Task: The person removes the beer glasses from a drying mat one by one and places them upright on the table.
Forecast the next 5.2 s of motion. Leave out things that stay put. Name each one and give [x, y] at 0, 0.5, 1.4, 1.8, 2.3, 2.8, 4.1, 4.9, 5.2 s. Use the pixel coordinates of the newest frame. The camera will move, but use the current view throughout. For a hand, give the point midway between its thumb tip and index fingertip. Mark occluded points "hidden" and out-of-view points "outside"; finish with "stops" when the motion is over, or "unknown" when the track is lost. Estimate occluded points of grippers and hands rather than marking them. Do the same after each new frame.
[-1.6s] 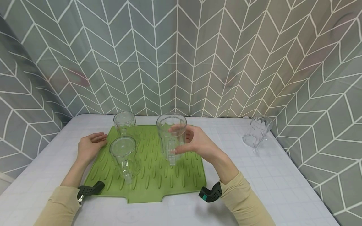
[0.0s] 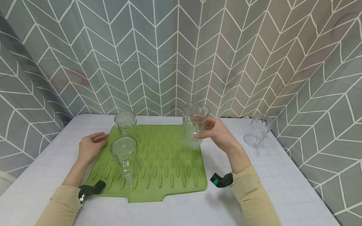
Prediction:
clear glass beer mug: [195, 126] [204, 122] [216, 122] [220, 124] [219, 130] [221, 131] [228, 131] [231, 130] [231, 130]
right hand: [193, 130] [202, 124] [215, 122] [218, 124] [219, 129] [221, 131] [230, 132] stops

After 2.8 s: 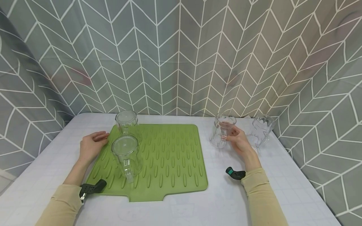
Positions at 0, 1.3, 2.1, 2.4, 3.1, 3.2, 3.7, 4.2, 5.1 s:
clear glass beer mug: [222, 131] [230, 131] stops
right hand: [222, 131] [231, 132] [234, 131] [234, 131] [234, 131] [234, 131] [238, 127] [244, 120] [240, 106]

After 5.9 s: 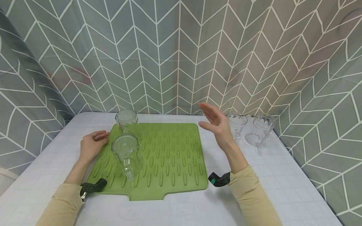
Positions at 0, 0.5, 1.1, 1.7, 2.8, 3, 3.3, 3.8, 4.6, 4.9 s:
clear glass beer mug: [127, 155] [127, 155] [127, 155] [127, 155] [127, 156] [128, 156] [129, 156] [131, 157] [135, 158] [138, 156]
right hand: [200, 113] [172, 124] [147, 135] [128, 142] [122, 147] [122, 147] [123, 148] [126, 149] [129, 149] [133, 149]

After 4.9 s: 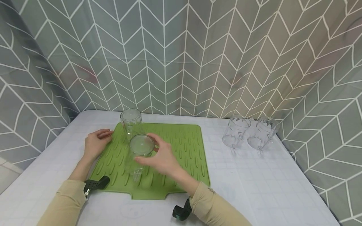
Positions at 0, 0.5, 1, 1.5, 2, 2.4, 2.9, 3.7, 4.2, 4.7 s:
clear glass beer mug: [141, 156] [145, 155] [147, 155] [152, 154] [156, 155] [158, 156] [159, 157] [159, 157] [159, 155] [161, 147]
right hand: [137, 148] [144, 146] [153, 145] [161, 147] [168, 151] [171, 153] [171, 156] [172, 157] [172, 155] [178, 146]

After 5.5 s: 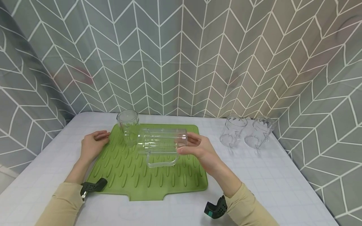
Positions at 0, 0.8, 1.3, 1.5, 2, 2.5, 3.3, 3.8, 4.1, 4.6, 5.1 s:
clear glass beer mug: [162, 142] [163, 141] [164, 139] [165, 137] [167, 137] [167, 136] [167, 137] [167, 137] stops
left hand: [104, 135] [104, 130] [104, 119] [108, 116] [121, 118] [140, 133] [146, 144] [146, 144] [146, 144] [146, 143] [143, 139]
right hand: [179, 142] [180, 141] [182, 140] [182, 140] [184, 139] stops

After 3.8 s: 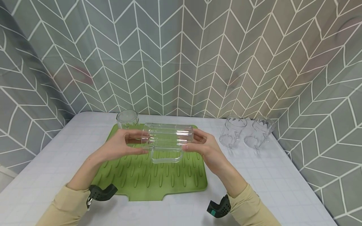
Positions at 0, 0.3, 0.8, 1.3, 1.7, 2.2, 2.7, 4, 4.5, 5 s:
left hand: [146, 144] [146, 144] [145, 143] [143, 139] [142, 137] [142, 136] [143, 137] [145, 139] [150, 143] [150, 145]
right hand: [184, 138] [185, 138] [185, 136] [183, 136] [181, 139] [176, 143] [174, 145] [171, 147] [169, 149] [168, 151]

